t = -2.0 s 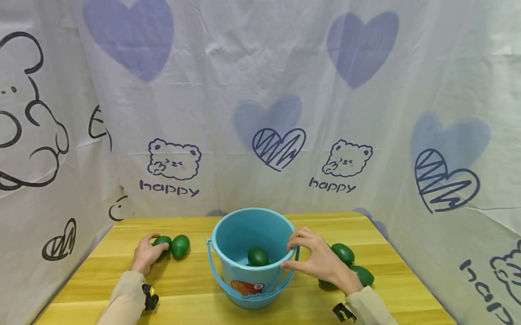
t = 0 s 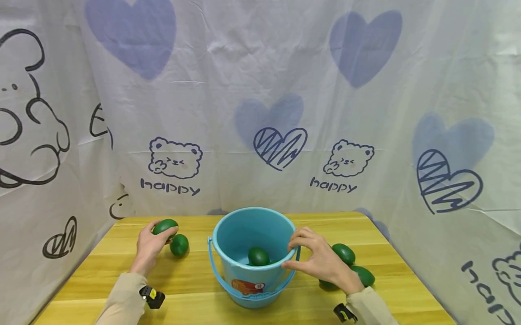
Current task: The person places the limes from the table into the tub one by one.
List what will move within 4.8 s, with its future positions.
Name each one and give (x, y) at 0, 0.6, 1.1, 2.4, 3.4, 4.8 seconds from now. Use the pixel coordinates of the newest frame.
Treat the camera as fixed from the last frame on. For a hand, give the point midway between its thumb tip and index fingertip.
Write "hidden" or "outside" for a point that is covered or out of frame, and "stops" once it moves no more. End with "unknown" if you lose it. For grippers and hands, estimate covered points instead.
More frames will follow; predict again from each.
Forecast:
green lime: (165, 230) (181, 224) (194, 220) (219, 224) (242, 229) (256, 244)
left hand: (175, 220) (189, 214) (203, 212) (226, 218) (248, 223) (264, 238)

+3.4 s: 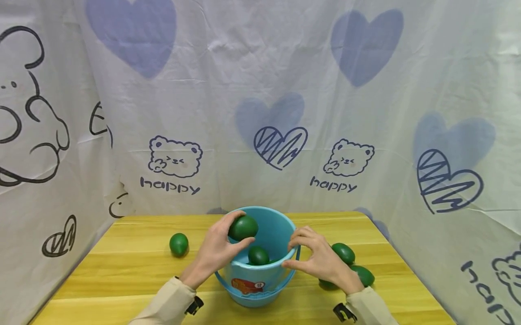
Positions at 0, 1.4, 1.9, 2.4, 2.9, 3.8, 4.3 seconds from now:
green lime: (243, 228) (256, 244) (255, 256) stops
left hand: (248, 222) (264, 237) (263, 237) (245, 223) (222, 217) (196, 218) (186, 226)

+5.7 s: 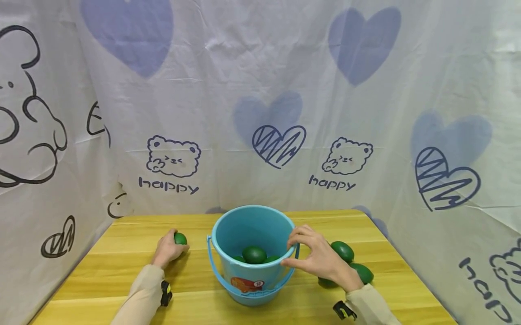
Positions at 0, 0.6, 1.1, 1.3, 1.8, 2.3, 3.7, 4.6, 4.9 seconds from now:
green lime: (178, 242) (174, 237) (177, 232) (179, 229) (185, 221) (201, 217) (229, 236) (238, 257) (238, 257)
left hand: (185, 233) (184, 229) (185, 225) (188, 223) (194, 212) (210, 210) (239, 231) (233, 229) (233, 240)
right hand: (282, 252) (281, 252) (282, 253) (281, 252) (281, 252) (282, 252) (281, 252) (282, 246) (297, 230)

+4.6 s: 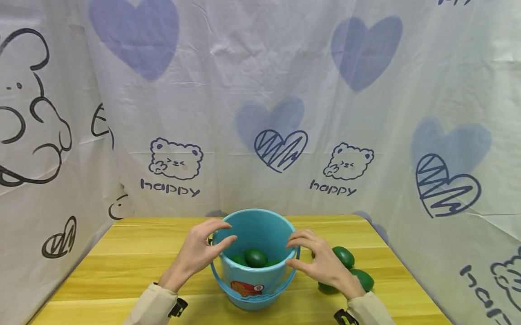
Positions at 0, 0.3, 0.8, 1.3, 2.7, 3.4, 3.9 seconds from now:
green lime: (361, 280) (361, 280) (361, 280) (361, 280) (363, 268) (345, 247) (319, 236)
left hand: (234, 232) (234, 243) (231, 257) stops
right hand: (283, 250) (298, 234) (322, 231) (340, 241) (352, 258) (329, 237) (305, 227)

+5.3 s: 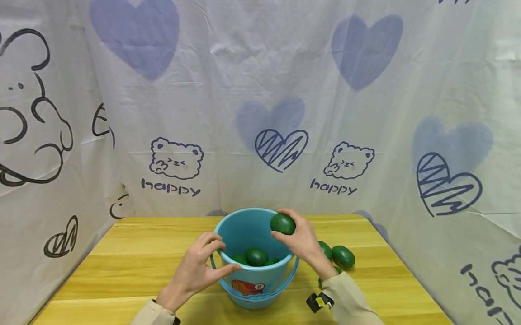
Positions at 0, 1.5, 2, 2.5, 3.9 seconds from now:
green lime: (282, 226) (271, 252) stops
right hand: (272, 219) (290, 223) (299, 227) (309, 239) (317, 266)

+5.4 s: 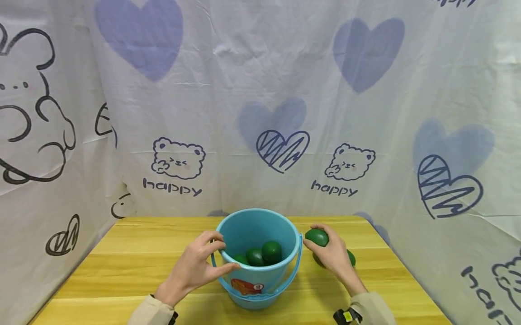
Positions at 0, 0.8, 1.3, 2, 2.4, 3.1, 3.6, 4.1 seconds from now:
green lime: (317, 239) (296, 217) (283, 220) (273, 222) (251, 253) stops
right hand: (304, 229) (287, 210) (273, 214) (266, 216) (267, 215) (282, 218) (303, 227) (323, 233)

